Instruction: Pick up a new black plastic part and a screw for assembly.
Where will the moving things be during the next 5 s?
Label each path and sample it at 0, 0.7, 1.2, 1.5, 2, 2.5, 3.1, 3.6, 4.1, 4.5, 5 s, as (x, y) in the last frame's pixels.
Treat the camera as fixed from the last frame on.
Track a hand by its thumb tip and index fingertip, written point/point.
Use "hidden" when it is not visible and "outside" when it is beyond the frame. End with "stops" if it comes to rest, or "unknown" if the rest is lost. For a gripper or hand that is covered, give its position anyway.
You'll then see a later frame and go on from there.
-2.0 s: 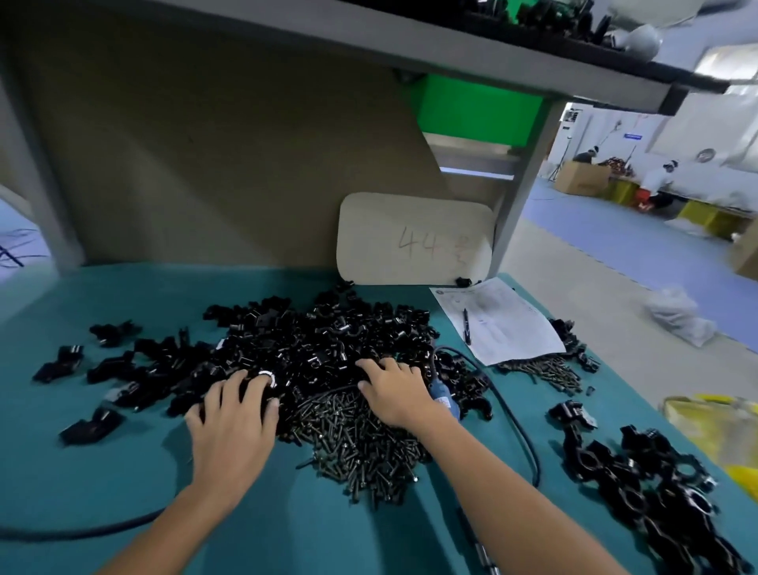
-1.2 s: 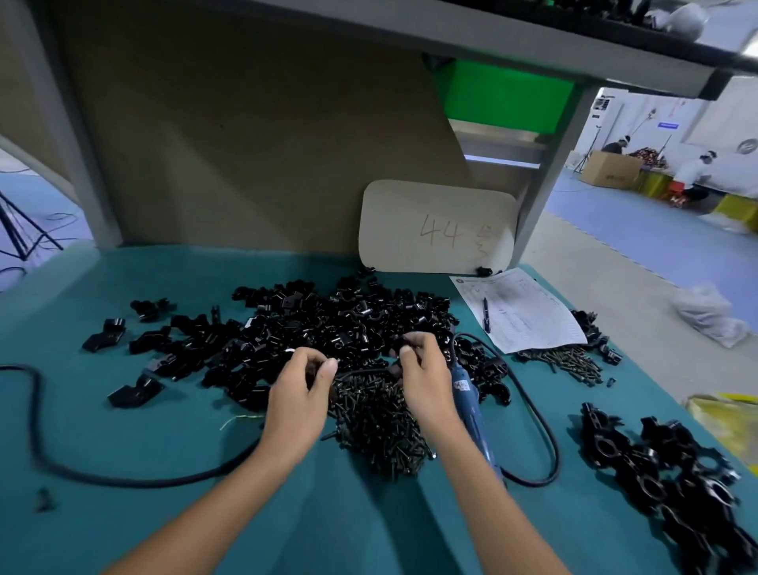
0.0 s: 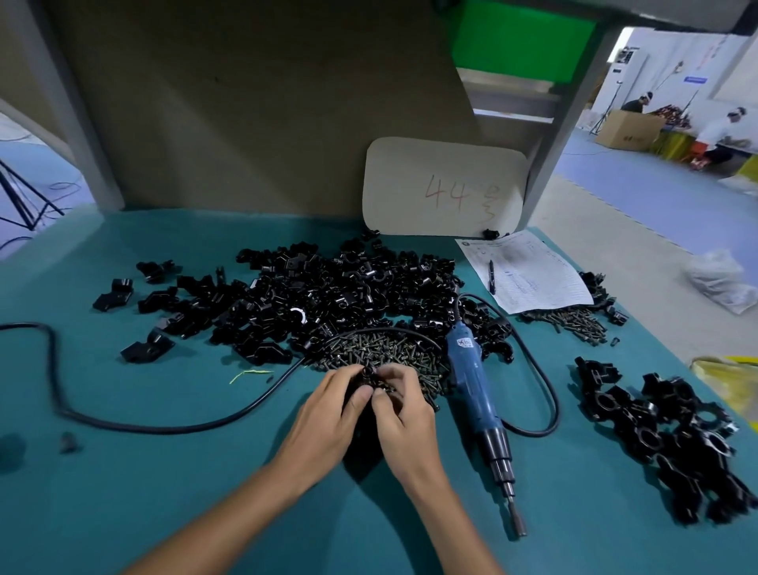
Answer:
blue electric screwdriver: (483, 409) (483, 409) (483, 409) (483, 409) (483, 409) (483, 409) (483, 409) (483, 409) (483, 409) (483, 409) (470, 378)
right hand: (378, 391)/(372, 374) (374, 387)/(365, 362) (390, 405)/(392, 385) (396, 393)/(394, 387) (394, 382)/(390, 371) (381, 388)/(379, 370) (383, 384)/(378, 388) (386, 382)/(378, 398) (385, 385)/(375, 386) (386, 385)/(377, 390) (449, 384)/(483, 370)

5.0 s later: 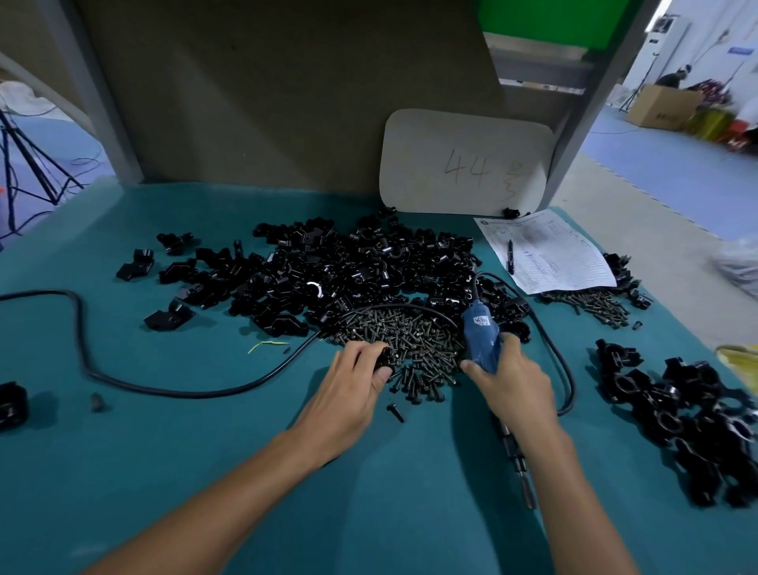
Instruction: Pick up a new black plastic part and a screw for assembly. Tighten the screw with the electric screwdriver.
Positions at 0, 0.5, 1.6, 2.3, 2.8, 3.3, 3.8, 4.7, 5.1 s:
blue electric screwdriver: (487, 356) (497, 365) (504, 354) (498, 357) (496, 358) (496, 358) (498, 355) (541, 337) (509, 386)
black plastic clamp half: (383, 358) (384, 358) (379, 357) (380, 361) (381, 362) (382, 363) (382, 365) (333, 336) (335, 356)
black plastic clamp half: (387, 357) (389, 357) (385, 354) (385, 360) (386, 360) (387, 362) (386, 362) (357, 352) (343, 348)
left hand: (389, 367)/(386, 340) (388, 368)/(387, 343) (386, 364)/(383, 351) (388, 369)/(385, 349) (388, 370)/(385, 349) (388, 373)/(387, 350) (391, 372)/(383, 361) (350, 336)/(341, 322) (369, 348)/(344, 341)
right hand: (464, 362)/(500, 349) (540, 331)/(515, 334) (538, 347)/(523, 336) (531, 336)/(498, 337) (530, 337)/(495, 336) (527, 337)/(494, 337) (539, 337)/(501, 330) (511, 336)/(540, 331) (386, 396)/(386, 369)

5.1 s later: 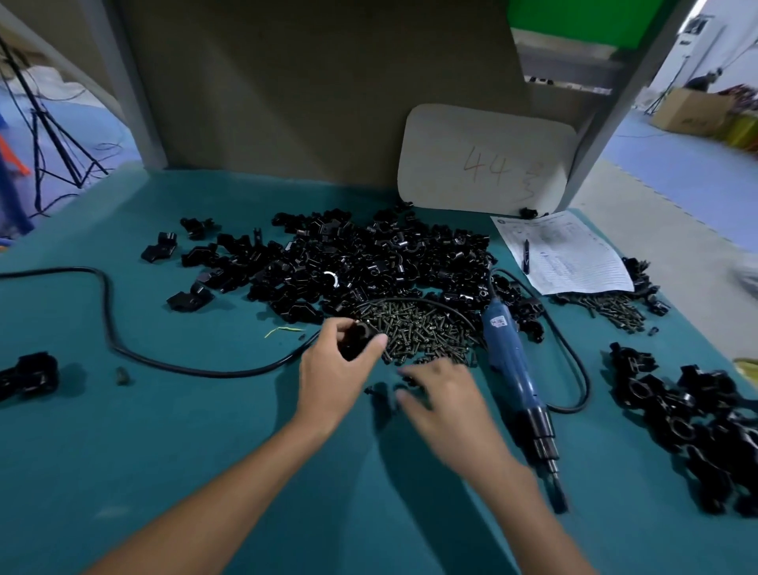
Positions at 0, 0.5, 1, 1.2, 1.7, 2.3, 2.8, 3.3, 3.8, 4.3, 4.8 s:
blue electric screwdriver: (519, 382) (519, 382) (519, 382) (519, 382) (519, 382) (519, 382) (519, 382) (519, 382) (516, 365) (545, 353) (524, 352)
black plastic clamp half: (349, 344) (356, 348) (378, 358) (384, 363) (383, 372) (386, 371) (383, 369) (393, 369) (384, 377) (376, 376) (383, 391)
black plastic clamp half: (358, 337) (363, 341) (385, 354) (391, 357) (392, 364) (395, 362) (392, 361) (400, 364) (391, 371) (384, 370) (391, 390)
dark metal screw: hidden (411, 337) (417, 345) (412, 349) (409, 353) (407, 353) (401, 353) hidden hidden hidden hidden
left hand: (384, 338)/(359, 330) (380, 334)/(361, 360) (397, 356)/(385, 345) (401, 362)/(388, 344) (407, 366)/(388, 361) (404, 368)/(391, 347) (402, 364)/(392, 341) (401, 378)/(394, 343) (406, 379)/(386, 371) (405, 382)/(382, 365) (400, 396)/(380, 385)
right hand: (399, 386)/(399, 359) (407, 346)/(407, 327) (416, 347)/(420, 337) (417, 347)/(420, 340) (419, 345)/(423, 338) (413, 352)/(416, 345) (408, 358)/(405, 348) (411, 356)/(412, 371) (499, 380)/(530, 365) (542, 309)/(535, 314) (550, 302)/(536, 324)

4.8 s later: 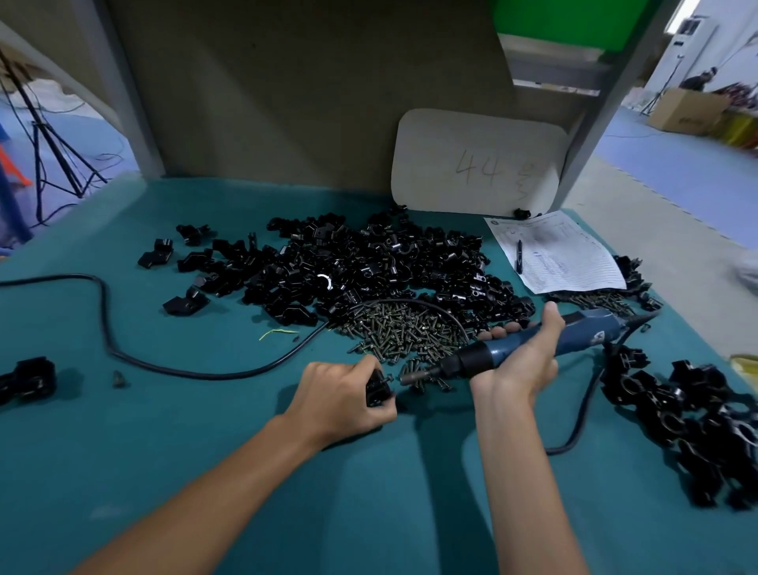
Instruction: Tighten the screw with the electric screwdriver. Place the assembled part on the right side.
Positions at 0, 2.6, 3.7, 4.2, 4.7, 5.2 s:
blue electric screwdriver: (512, 349) (482, 347) (473, 351) (499, 385) stops
black plastic clamp half: (375, 390) (379, 398) (375, 382) (391, 369) (695, 375) hidden
black plastic clamp half: (383, 389) (385, 395) (382, 376) (406, 372) (711, 385) hidden
left hand: (392, 395)/(372, 385) (389, 396)/(372, 383) (397, 385)/(378, 368) (403, 404)/(383, 352) (350, 365)/(372, 340) (345, 338)/(335, 306)
right hand: (536, 300)/(525, 322) (497, 310)/(500, 322) (441, 363)/(477, 331) (412, 364)/(413, 356) (698, 384)/(714, 384) (592, 330)/(597, 310)

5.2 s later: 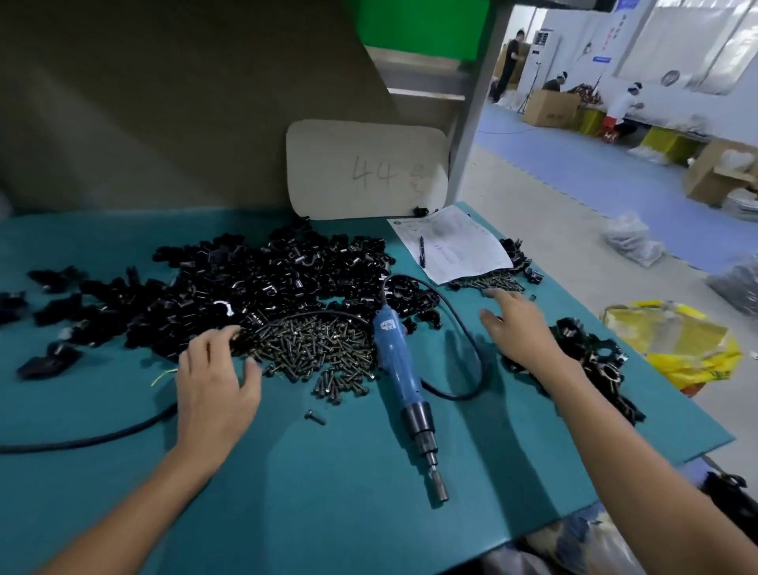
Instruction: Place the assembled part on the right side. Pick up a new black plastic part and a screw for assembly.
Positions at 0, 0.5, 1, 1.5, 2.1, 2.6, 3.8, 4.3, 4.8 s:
black plastic clamp half: hidden hidden (205, 310) (177, 294) (260, 345) (270, 366) (272, 392) stops
black plastic clamp half: hidden hidden (341, 286) (306, 370) (325, 379) (325, 381) (299, 380) stops
left hand: (249, 363)/(233, 332) (231, 312)/(194, 290) (220, 313)/(209, 298) (193, 281)/(196, 284) (266, 313)/(272, 319) (287, 370)/(277, 359) (301, 394)/(292, 367) stops
right hand: (483, 309)/(486, 290) (356, 301)/(343, 288) (351, 273)/(340, 270) (307, 369)/(304, 366) (337, 369)/(336, 353) (333, 371)/(334, 351) (311, 393)/(304, 370) stops

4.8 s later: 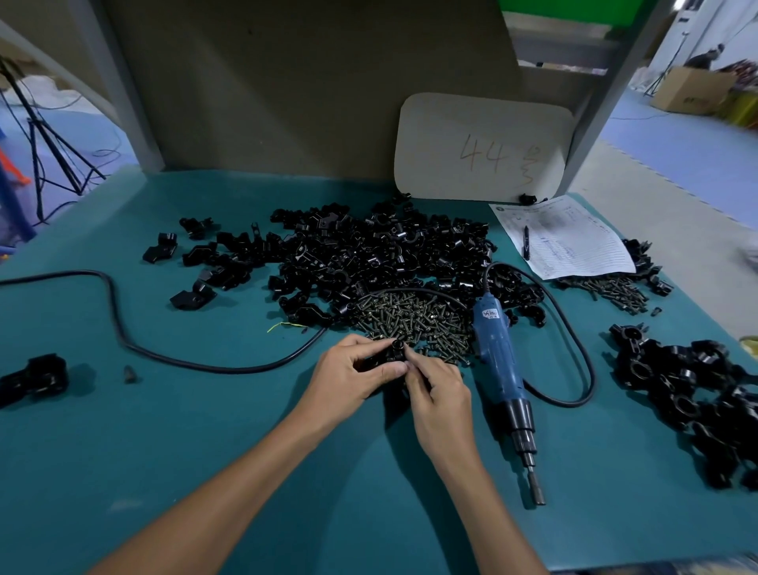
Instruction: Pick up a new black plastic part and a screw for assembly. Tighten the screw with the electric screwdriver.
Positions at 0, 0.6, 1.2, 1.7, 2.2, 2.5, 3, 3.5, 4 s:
blue electric screwdriver: (506, 376) (506, 376) (506, 376) (506, 376) (506, 376) (506, 376) (495, 352) (522, 337) (513, 327)
dark metal screw: hidden hidden (413, 321) (407, 352) (407, 355) (404, 352) hidden hidden hidden
right hand: (409, 371)/(405, 346) (409, 365)/(405, 341) (416, 311)/(417, 315) (406, 343)/(399, 347) (409, 354)/(406, 353) (405, 348)/(406, 363) (474, 365)/(508, 329) (539, 300)/(517, 306) (537, 284)/(531, 304)

